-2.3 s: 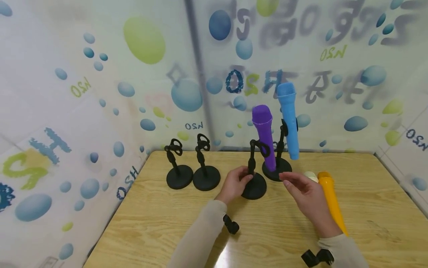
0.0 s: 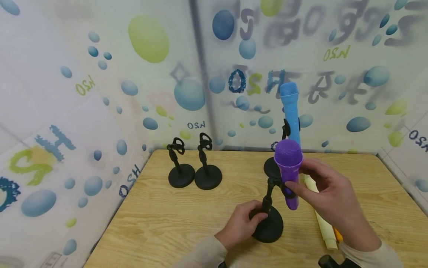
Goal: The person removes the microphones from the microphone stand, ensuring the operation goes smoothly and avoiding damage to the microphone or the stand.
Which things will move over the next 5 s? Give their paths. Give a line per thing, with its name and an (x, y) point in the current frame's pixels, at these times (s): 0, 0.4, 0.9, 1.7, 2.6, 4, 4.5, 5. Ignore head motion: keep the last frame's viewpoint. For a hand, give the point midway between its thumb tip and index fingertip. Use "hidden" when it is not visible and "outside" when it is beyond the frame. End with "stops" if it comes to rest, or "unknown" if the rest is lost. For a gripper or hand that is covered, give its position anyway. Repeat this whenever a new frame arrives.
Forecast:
purple toy microphone: (290, 173) (289, 173) (287, 172) (287, 170) (285, 160) (286, 161) (284, 156) (282, 144)
right hand: (286, 173) (283, 174) (281, 173) (282, 170) (280, 160) (281, 171) (279, 167) (278, 158)

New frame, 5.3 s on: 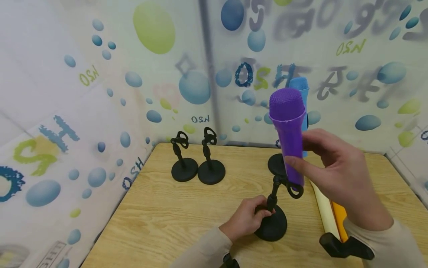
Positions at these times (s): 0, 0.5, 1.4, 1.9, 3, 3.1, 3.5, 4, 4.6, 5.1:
purple toy microphone: (291, 138) (288, 134) (319, 140) (336, 157) (357, 192) (358, 194) (360, 201) (361, 208) (359, 211) (357, 211)
right hand: (286, 152) (285, 145) (311, 146) (327, 158) (353, 186) (354, 188) (358, 195) (359, 199) (355, 204) (354, 204)

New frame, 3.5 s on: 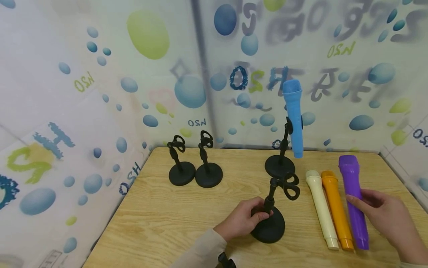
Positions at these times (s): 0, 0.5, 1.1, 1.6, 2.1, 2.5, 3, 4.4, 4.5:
purple toy microphone: (354, 200) (356, 207) (354, 210) stops
right hand: (353, 194) (355, 198) (351, 203) (350, 203) (361, 196) (351, 189) (333, 188) (283, 196) (281, 196)

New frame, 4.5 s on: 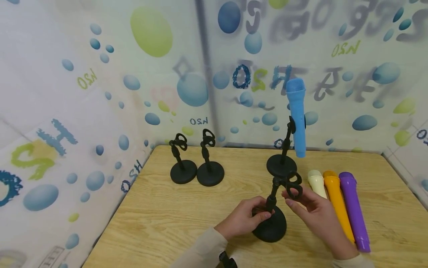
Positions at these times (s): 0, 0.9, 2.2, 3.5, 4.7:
black microphone stand: (271, 203) (271, 203) (271, 204) (270, 210) (260, 208)
left hand: (269, 211) (270, 211) (271, 212) (272, 207) (260, 210)
right hand: (284, 195) (269, 200) (268, 199) (269, 201) (271, 202)

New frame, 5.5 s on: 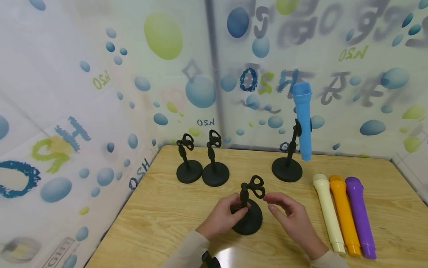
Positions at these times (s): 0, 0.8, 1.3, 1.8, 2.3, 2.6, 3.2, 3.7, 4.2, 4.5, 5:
black microphone stand: (245, 203) (218, 195) (198, 189) (187, 186) (179, 184) (175, 184) stops
left hand: (246, 207) (218, 197) (198, 191) (185, 186) (178, 186) (173, 186) (172, 187) (170, 191) (185, 192) (196, 190) (217, 187)
right hand: (263, 200) (246, 199) (238, 198) (232, 198) (226, 200) (226, 200) (228, 200) (232, 198) (243, 195) (253, 192) (265, 192)

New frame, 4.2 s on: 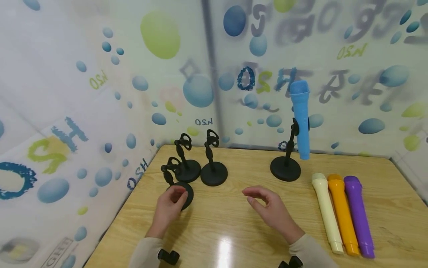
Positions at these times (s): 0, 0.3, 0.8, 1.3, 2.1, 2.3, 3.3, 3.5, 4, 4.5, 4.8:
blue toy microphone: (302, 119) (302, 119) (302, 119) (302, 119) (302, 119) (302, 119) (302, 119) (301, 120) (301, 120) (299, 124) (298, 128)
black microphone stand: (289, 151) (289, 151) (289, 151) (289, 151) (289, 151) (289, 151) (289, 151) (289, 152) (289, 154) (286, 157) (283, 162)
left hand: (183, 192) (194, 190) (215, 187) (236, 184) (266, 175) (270, 172) (282, 155) (285, 155) (286, 155) (283, 159) (281, 165)
right hand: (241, 195) (251, 192) (263, 191) (278, 192) (287, 196) (287, 196) (286, 200) (286, 200) (288, 202) (291, 202) (292, 201)

